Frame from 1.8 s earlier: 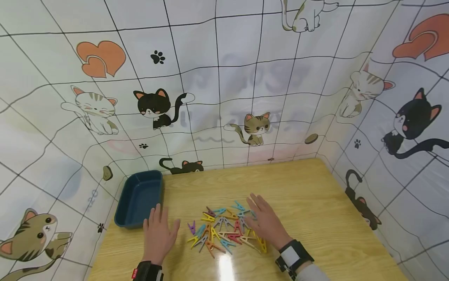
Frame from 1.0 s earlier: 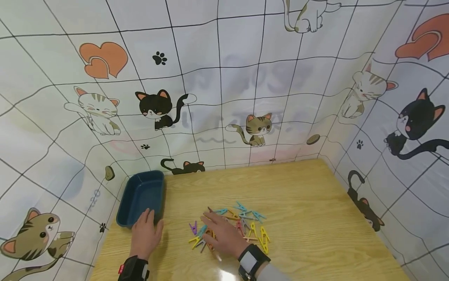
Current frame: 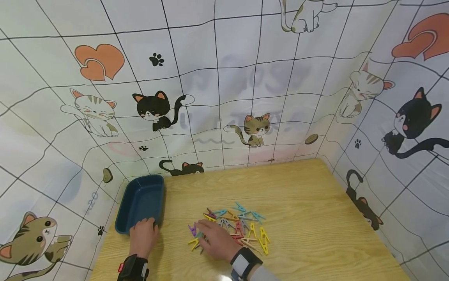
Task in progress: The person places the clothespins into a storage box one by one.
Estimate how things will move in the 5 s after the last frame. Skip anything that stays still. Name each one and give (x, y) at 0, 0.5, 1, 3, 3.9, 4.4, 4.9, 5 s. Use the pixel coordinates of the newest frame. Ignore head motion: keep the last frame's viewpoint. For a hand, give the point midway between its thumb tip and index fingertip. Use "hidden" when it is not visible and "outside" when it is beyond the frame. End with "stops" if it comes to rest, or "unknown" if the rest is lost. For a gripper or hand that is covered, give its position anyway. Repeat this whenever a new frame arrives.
dark blue storage box: (141, 205) (144, 210) (148, 219) hidden (160, 241) stops
left hand: (157, 225) (161, 234) (166, 245) unknown
right hand: (200, 231) (209, 223) (225, 219) (235, 239) (253, 236) (256, 233) (253, 233) (252, 234)

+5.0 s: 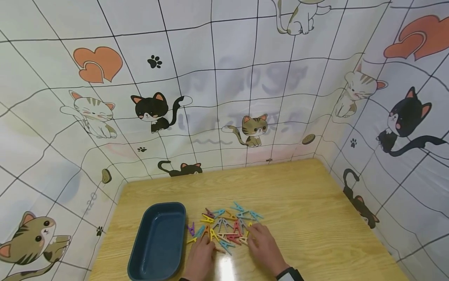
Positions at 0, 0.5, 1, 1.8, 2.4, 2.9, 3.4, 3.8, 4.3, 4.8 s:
red-orange clothespin: (218, 250) (214, 248) (198, 245) (167, 240) (170, 246) (170, 250) stops
left hand: (214, 253) (211, 252) (205, 248) (171, 249) (172, 255) (175, 243) (199, 234) (213, 244) (211, 246) (204, 249)
right hand: (250, 233) (237, 240) (224, 240) (205, 243) (205, 244) (209, 242) (226, 235) (235, 237) (234, 239) (221, 241)

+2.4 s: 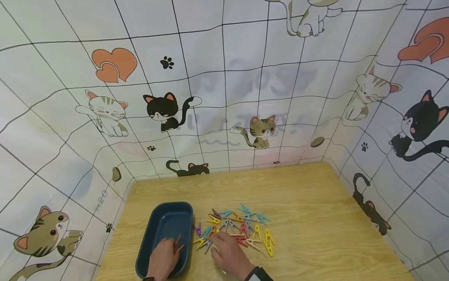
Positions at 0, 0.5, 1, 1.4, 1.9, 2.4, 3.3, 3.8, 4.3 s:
gray clothespin: (206, 244) (206, 244) (206, 244) hidden hidden hidden (211, 241) (207, 234) (186, 231)
left hand: (179, 254) (182, 242) (206, 234) (220, 244) (218, 247) (211, 249) (210, 250) (206, 243) (186, 243)
right hand: (212, 244) (216, 243) (233, 236) (242, 238) (241, 241) (228, 242) (220, 244) (222, 237) (219, 236)

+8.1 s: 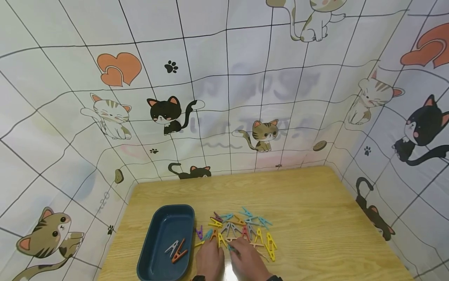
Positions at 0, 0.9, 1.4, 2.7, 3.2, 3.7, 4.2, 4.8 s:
yellow clothespin: (221, 240) (217, 237) (204, 233) (179, 240) stops
left hand: (221, 249) (216, 248) (201, 246) (177, 250) (183, 243) (202, 245) (211, 248) (209, 242)
right hand: (232, 248) (232, 248) (228, 246) (212, 252) (216, 251) (228, 245) (230, 245) (225, 243)

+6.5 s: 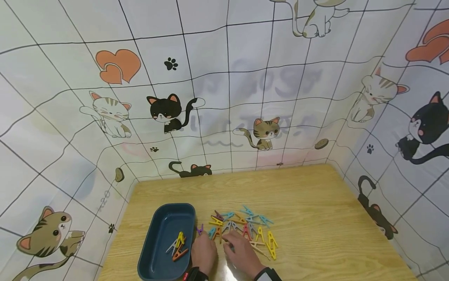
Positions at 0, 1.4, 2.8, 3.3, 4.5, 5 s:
light blue clothespin: (212, 232) (178, 236) (168, 254) stops
left hand: (211, 241) (179, 249) (190, 247) (211, 248) (222, 244) (221, 242)
right hand: (226, 242) (215, 244) (219, 246) (230, 243) stops

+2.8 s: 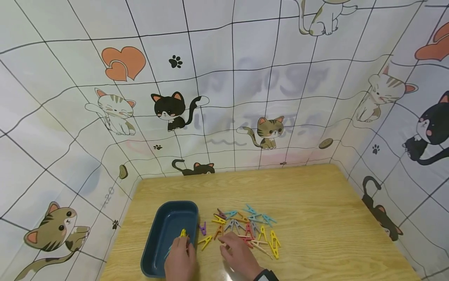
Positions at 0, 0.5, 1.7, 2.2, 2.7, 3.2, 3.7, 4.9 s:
orange clothespin: (219, 231) (219, 231) (221, 230) (220, 230) (215, 229) (198, 225) (186, 230) hidden
left hand: (193, 245) (214, 246) (225, 242) (223, 240) (217, 239) (201, 237) (188, 242) (209, 240)
right hand: (222, 244) (233, 241) (234, 242) (233, 242) (230, 240) (221, 242) (215, 246) (229, 239)

